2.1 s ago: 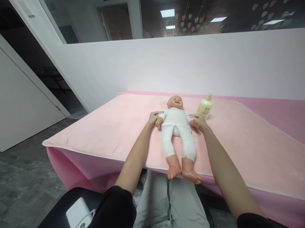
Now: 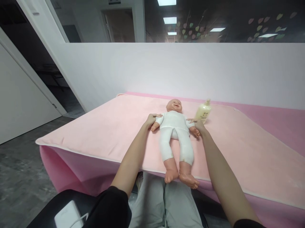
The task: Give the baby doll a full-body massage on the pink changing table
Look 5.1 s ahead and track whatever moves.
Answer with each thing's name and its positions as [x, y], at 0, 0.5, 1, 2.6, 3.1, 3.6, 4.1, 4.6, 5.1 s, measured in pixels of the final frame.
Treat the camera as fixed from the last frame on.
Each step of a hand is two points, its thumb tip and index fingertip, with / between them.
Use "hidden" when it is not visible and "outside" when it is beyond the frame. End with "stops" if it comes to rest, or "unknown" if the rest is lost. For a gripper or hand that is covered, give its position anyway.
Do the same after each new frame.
left hand: [160, 119]/[162, 117] [163, 118]/[163, 117] [163, 114]/[162, 117] [160, 119]/[162, 116] [163, 115]/[162, 118] [161, 113]/[160, 119] [162, 114]/[161, 118] [163, 118]/[163, 116] [159, 120]/[162, 115]
right hand: [189, 117]/[188, 118] [187, 121]/[187, 120] [185, 118]/[186, 120] [190, 124]/[189, 122] [186, 118]/[185, 120] [187, 116]/[187, 119] [187, 116]/[186, 118] [186, 117]/[187, 119] [187, 121]/[188, 119]

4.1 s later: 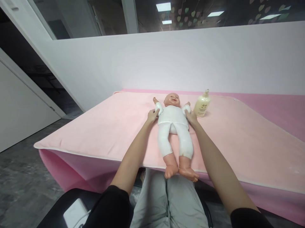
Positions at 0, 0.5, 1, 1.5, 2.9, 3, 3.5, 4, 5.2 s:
left hand: [160, 109]/[159, 113] [160, 113]/[161, 111] [157, 115]/[160, 111] [158, 114]/[159, 112] [160, 108]/[159, 113] [160, 109]/[159, 113] [160, 114]/[161, 112] [158, 115]/[159, 112] [159, 109]/[159, 112]

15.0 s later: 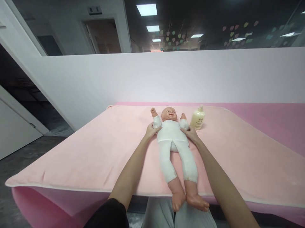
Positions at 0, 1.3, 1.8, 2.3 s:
left hand: [161, 127]/[159, 124] [168, 153]/[174, 147] [180, 179]/[189, 183] [159, 133]/[154, 128]
right hand: [181, 128]/[182, 127] [194, 125]/[197, 126] unknown

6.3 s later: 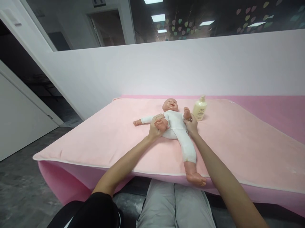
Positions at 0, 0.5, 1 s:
left hand: [169, 127]/[164, 117] [178, 156]/[179, 147] [164, 126]/[159, 116]
right hand: [185, 120]/[184, 113] [194, 118]/[200, 114] [192, 115]/[196, 113]

